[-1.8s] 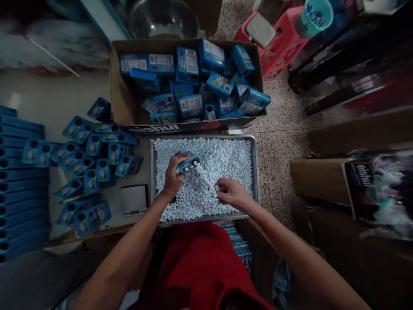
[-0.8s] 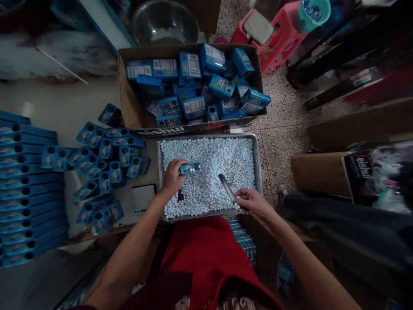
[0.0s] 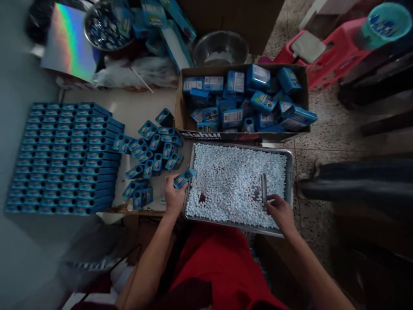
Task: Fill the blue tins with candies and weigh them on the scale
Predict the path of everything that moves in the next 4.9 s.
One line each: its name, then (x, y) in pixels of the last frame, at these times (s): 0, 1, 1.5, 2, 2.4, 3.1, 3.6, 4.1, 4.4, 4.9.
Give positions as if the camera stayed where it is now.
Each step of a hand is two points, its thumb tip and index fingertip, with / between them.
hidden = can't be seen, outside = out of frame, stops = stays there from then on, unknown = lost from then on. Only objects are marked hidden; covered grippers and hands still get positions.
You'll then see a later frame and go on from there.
metal scoop: (264, 189) (271, 179) (262, 168) (254, 169) (245, 180) (230, 183) (244, 186) (255, 176) (247, 182) (244, 188)
blue candy tin: (185, 178) (177, 158) (173, 149) stops
blue candy tin: (232, 118) (235, 118) (216, 158) (225, 163) (220, 160) (224, 163) (222, 168) (204, 163) (227, 168) (224, 163)
left hand: (186, 181)/(182, 175) (245, 110)/(241, 109) (216, 157)/(210, 147) (229, 167)/(220, 162) (223, 164)/(217, 156) (219, 169)/(222, 159) (217, 164)/(234, 167) (211, 167)/(207, 159) (231, 172)/(225, 166) (225, 165)/(226, 158)
right hand: (266, 202)/(266, 201) (274, 195)/(273, 192) (269, 180)/(265, 175) (251, 185)/(248, 179) (248, 195)/(242, 188) (235, 193)/(232, 189) (255, 197)/(250, 194) (256, 204)/(251, 200) (243, 199)/(242, 193) (243, 200)/(241, 193)

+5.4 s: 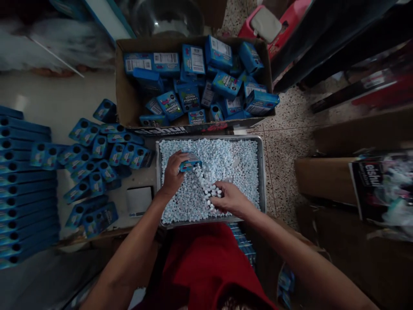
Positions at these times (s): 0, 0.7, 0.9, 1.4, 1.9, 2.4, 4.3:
metal scoop: (206, 187) (241, 173) (234, 166) (215, 184) (202, 186) (207, 189) (228, 184)
blue candy tin: (190, 164) (190, 160) (205, 158) (190, 162) (183, 168) (185, 169) (137, 172)
left hand: (184, 169)/(190, 161) (193, 164)/(187, 154) (209, 165)/(202, 156) (192, 165)/(188, 157) (181, 172)/(181, 163) (183, 173)/(182, 167) (105, 221)/(73, 225)
right hand: (213, 202)/(212, 198) (243, 189)/(242, 185) (233, 183)/(231, 181) (221, 198)/(216, 190) (210, 202)/(206, 196) (218, 208)/(215, 202) (229, 196)/(232, 196)

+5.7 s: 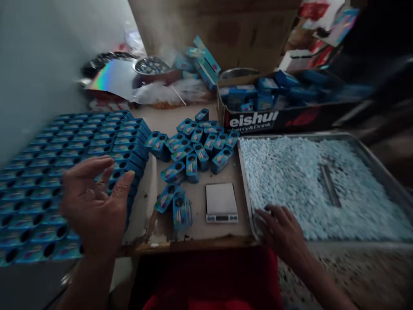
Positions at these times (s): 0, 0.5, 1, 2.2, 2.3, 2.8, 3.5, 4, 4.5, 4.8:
blue candy tin: (181, 209) (181, 209) (181, 209) (183, 206) (182, 206) (179, 209) (222, 192) stops
blue candy tin: (166, 198) (166, 198) (166, 198) (166, 198) (166, 198) (166, 198) (166, 198) (173, 205) (167, 199) (167, 199)
right hand: (261, 220)/(257, 213) (214, 228)/(210, 218) (214, 231)/(212, 218) (252, 207)/(251, 199) (261, 205)/(260, 197) (263, 205)/(262, 197) (268, 206)/(264, 196) (258, 203)/(255, 194) (279, 197)/(277, 195) (279, 201)/(276, 198)

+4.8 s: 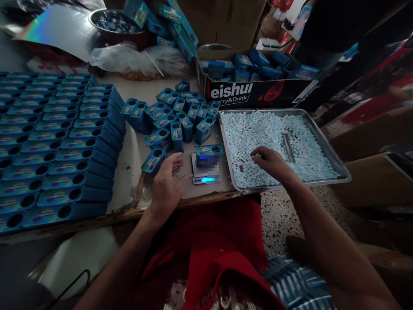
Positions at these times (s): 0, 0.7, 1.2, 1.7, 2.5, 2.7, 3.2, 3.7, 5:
left hand: (189, 172)/(182, 154) (181, 174)/(181, 164) (180, 177)/(180, 169) (182, 186)/(187, 182) (179, 183)/(183, 180) (179, 182)/(183, 179) (181, 182)/(185, 179) (182, 175)/(185, 171) (186, 176)/(189, 172)
right hand: (253, 159)/(251, 158) (220, 149)/(214, 153) (241, 152)/(238, 145) (248, 165)/(245, 164) (217, 150)/(212, 148) (215, 150)/(209, 145) (252, 136)/(255, 134) (229, 142)/(228, 140) (244, 173)/(238, 167)

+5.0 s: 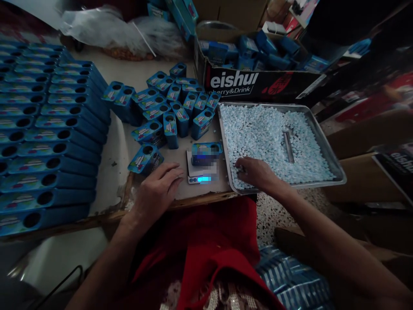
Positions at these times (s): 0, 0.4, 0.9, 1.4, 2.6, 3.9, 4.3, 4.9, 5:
blue candy tin: (206, 153) (206, 153) (206, 153) (206, 153) (215, 153) (69, 64) (71, 57) stops
blue candy tin: (113, 95) (113, 95) (113, 95) (113, 95) (113, 95) (113, 95) (112, 100) (188, 140) (205, 149)
left hand: (180, 177)/(184, 173) (176, 180)/(180, 176) (172, 180)/(177, 176) (173, 180)/(177, 177) (207, 159)/(212, 149) (90, 61)/(91, 56) (116, 114)/(129, 90) unknown
right hand: (242, 172)/(236, 166) (245, 152)/(243, 149) (219, 144)/(211, 140) (242, 168)/(240, 164) unknown

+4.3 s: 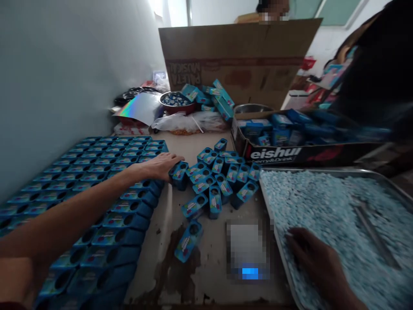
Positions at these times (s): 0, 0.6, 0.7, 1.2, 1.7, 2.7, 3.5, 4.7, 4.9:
blue candy tin: (188, 241) (188, 241) (188, 241) (195, 246) (207, 211) stops
blue candy tin: (173, 171) (237, 222) (258, 238) (260, 242) (260, 242) (260, 242) (260, 242) (286, 241) (286, 243)
right hand: (290, 238)/(289, 237) (302, 236)/(295, 227) (310, 240)/(302, 227) (301, 282)/(288, 270) (305, 243)/(301, 240) (279, 256)/(272, 246) (304, 237)/(308, 242) (307, 231)/(305, 239) (303, 232)/(300, 237)

